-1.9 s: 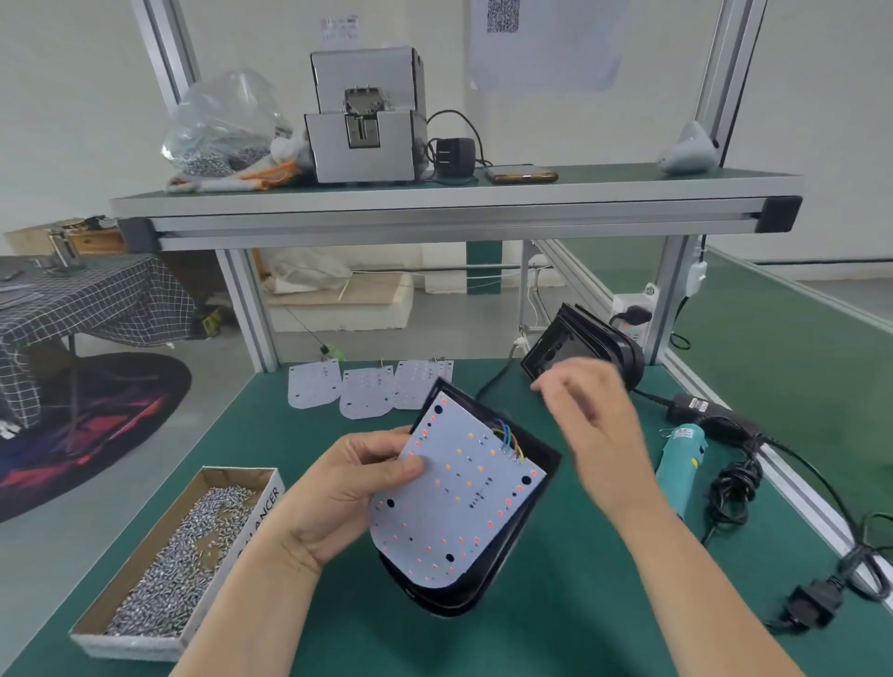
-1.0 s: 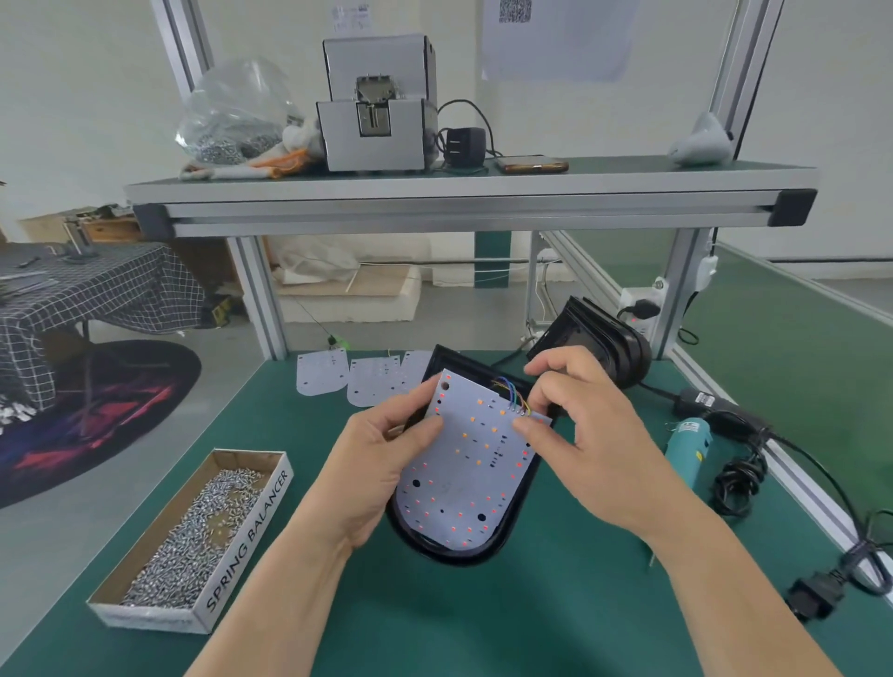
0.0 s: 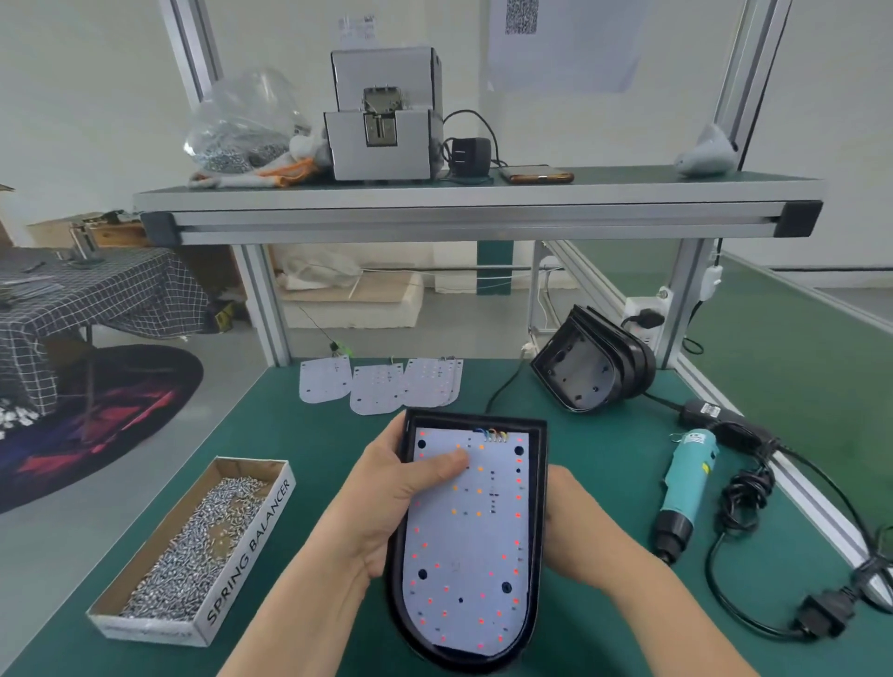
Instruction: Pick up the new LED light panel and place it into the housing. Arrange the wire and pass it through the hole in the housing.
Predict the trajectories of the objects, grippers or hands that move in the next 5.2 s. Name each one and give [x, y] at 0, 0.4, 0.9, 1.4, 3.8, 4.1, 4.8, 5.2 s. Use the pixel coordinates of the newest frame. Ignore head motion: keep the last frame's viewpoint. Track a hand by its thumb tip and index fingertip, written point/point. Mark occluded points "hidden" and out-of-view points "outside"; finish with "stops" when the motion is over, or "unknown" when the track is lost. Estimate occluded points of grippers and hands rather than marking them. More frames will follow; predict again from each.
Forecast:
white LED light panel with cable: [467, 537] [471, 525] [474, 506] hidden hidden hidden hidden [457, 521]
black taillight housing: [467, 540] [473, 528] [465, 492] [413, 516] hidden hidden [437, 506] [457, 521]
left hand: [478, 465]/[464, 430] [486, 453]/[469, 422] [456, 442]/[450, 416] [367, 471]/[386, 448] unknown
right hand: [508, 511]/[496, 524] [506, 437]/[510, 450] [497, 464]/[463, 414] [486, 460]/[509, 482] [486, 420]/[461, 420] [470, 440]/[458, 427] [474, 455]/[501, 458] [536, 406]/[485, 454]

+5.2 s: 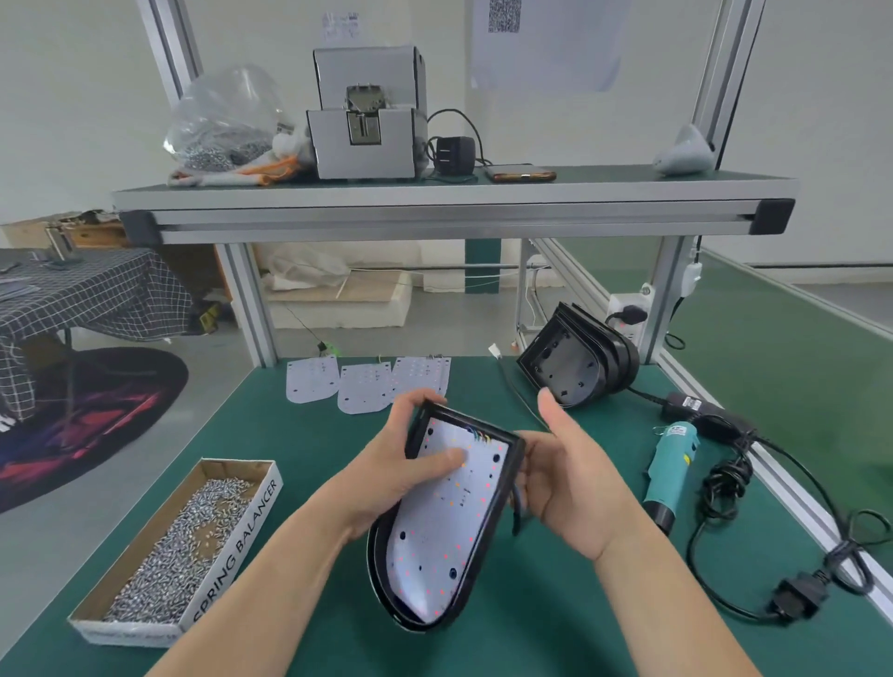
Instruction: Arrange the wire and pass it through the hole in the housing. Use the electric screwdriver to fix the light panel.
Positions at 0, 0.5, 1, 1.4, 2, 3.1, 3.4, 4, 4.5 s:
white LED light panel with cable: [444, 516] [443, 528] [413, 493] [444, 528] [460, 501] [444, 522] [465, 532] [454, 528] [457, 526]
black taillight housing: [444, 516] [443, 528] [413, 492] [444, 526] [460, 501] [443, 521] [451, 525] [446, 521] [442, 522]
teal electric screwdriver: [668, 476] [668, 476] [668, 476] [668, 476] [668, 476] [668, 476] [668, 476] [666, 461] [555, 399]
left hand: [465, 452]/[446, 402] [469, 469]/[451, 408] [402, 437]/[373, 406] [428, 488]/[403, 455] [235, 518]/[243, 505] [421, 458]/[424, 454] [441, 477]/[449, 471] [450, 465]/[450, 469] [453, 461]/[450, 467]
right hand: [520, 401]/[471, 450] [484, 431]/[462, 459] [507, 535]/[535, 542] [466, 495]/[483, 482] [485, 485]/[498, 488] [470, 500]/[486, 505] [468, 499]/[489, 509] [645, 452]/[662, 464] [553, 361]/[541, 363]

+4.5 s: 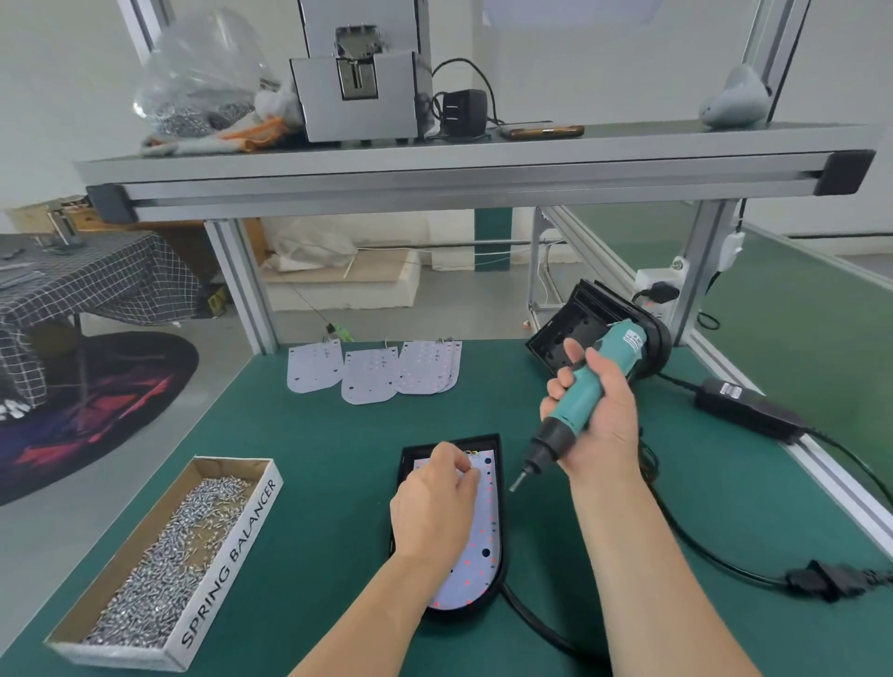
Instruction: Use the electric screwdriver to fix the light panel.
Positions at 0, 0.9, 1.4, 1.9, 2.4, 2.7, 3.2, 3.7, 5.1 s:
white LED light panel with cable: [472, 530] [473, 537] [484, 539] [487, 546] [487, 550] [487, 549] [488, 552] [482, 548] [454, 564]
teal electric screwdriver: [586, 395] [563, 364] [533, 353] [557, 348] [539, 357] [540, 357] [538, 360] [600, 350] [638, 400]
left hand: [466, 459]/[462, 465] [469, 459]/[462, 466] [482, 460]/[472, 465] [484, 480]/[483, 450] [488, 481]/[484, 454] [487, 480]/[484, 454] [488, 480]/[484, 455] [490, 488]/[485, 457] [469, 505]/[474, 496]
right hand: [578, 348]/[565, 350] [535, 345]/[546, 356] [497, 343]/[515, 362] [520, 337]/[535, 356] [506, 350]/[526, 366] [508, 349]/[526, 366] [506, 354]/[526, 373] [560, 324]/[566, 340] [607, 357]/[616, 372]

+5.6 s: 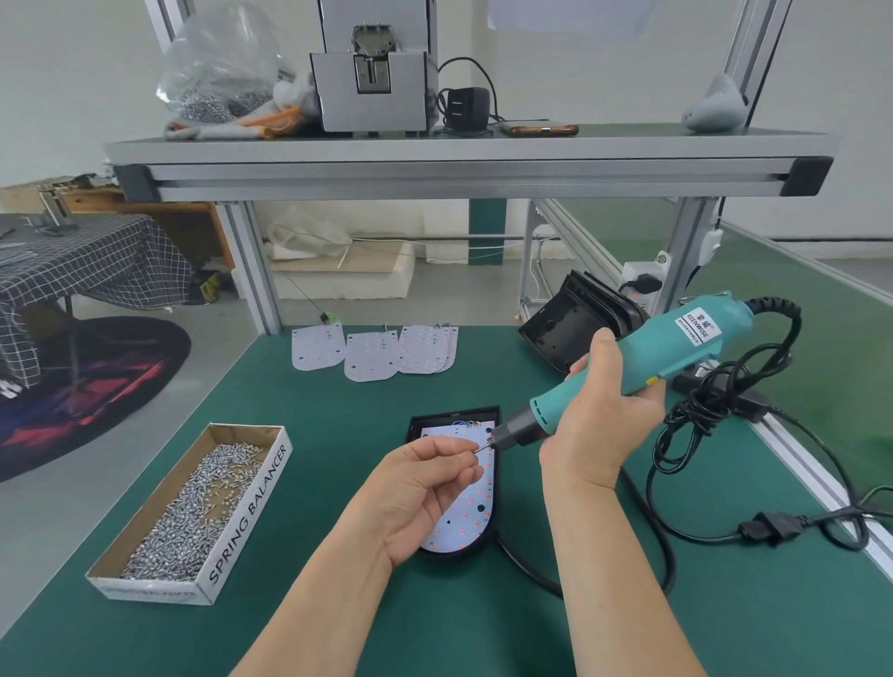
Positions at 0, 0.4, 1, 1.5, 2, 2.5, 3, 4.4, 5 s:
teal electric screwdriver: [624, 366] [622, 369] [617, 365] [528, 384] [523, 392] [519, 393] [526, 392] [621, 358] [619, 361]
left hand: [473, 466]/[474, 453] [475, 459]/[473, 449] [392, 440]/[379, 466] [461, 469]/[428, 478] [457, 474]/[431, 477] [459, 472]/[432, 479] [462, 474]/[433, 479] [455, 461]/[479, 452] [465, 464]/[476, 448]
right hand: [599, 332]/[608, 344] [599, 335]/[608, 349] [589, 332]/[599, 349] [491, 370]/[512, 398] [486, 378]/[505, 403] [482, 380]/[500, 404] [486, 373]/[499, 394] [591, 333]/[600, 344] [588, 335]/[597, 347]

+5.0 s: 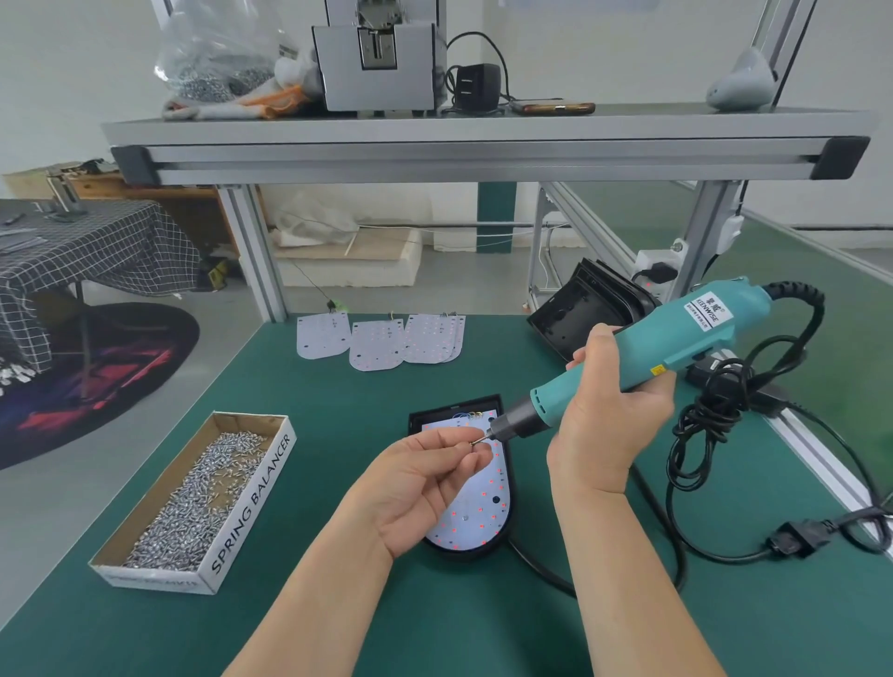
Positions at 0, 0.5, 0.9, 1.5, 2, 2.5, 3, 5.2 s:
white LED light panel with cable: [474, 496] [474, 496] [474, 496] [466, 473] [462, 468] [469, 473] [489, 478] hidden
black taillight housing: [466, 480] [466, 480] [466, 480] [475, 480] [473, 477] [475, 479] [487, 478] hidden
teal electric screwdriver: [635, 355] [639, 369] [632, 346] [517, 320] [499, 324] [501, 328] [711, 381] [687, 436]
left hand: [471, 458]/[483, 442] [476, 442]/[488, 406] [422, 442]/[396, 421] [466, 465]/[450, 468] [466, 464]/[458, 463] stops
right hand: [602, 327]/[611, 339] [622, 338]/[626, 349] [609, 319]/[616, 329] [486, 310]/[497, 324] [470, 316]/[486, 333] [471, 317]/[486, 335] [687, 352]/[728, 365] unknown

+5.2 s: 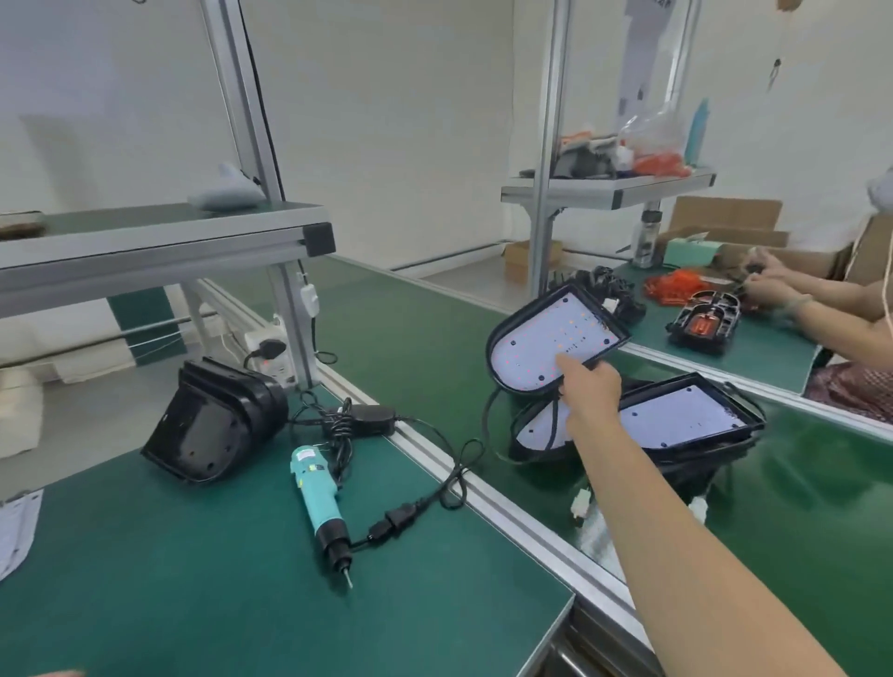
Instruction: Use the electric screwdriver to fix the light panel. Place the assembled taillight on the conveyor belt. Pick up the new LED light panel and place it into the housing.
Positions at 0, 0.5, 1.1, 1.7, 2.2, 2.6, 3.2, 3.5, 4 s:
black taillight housing: [193, 430] [193, 430] [193, 430] [193, 430] [142, 538] [105, 591] [112, 585] [113, 584] [90, 621]

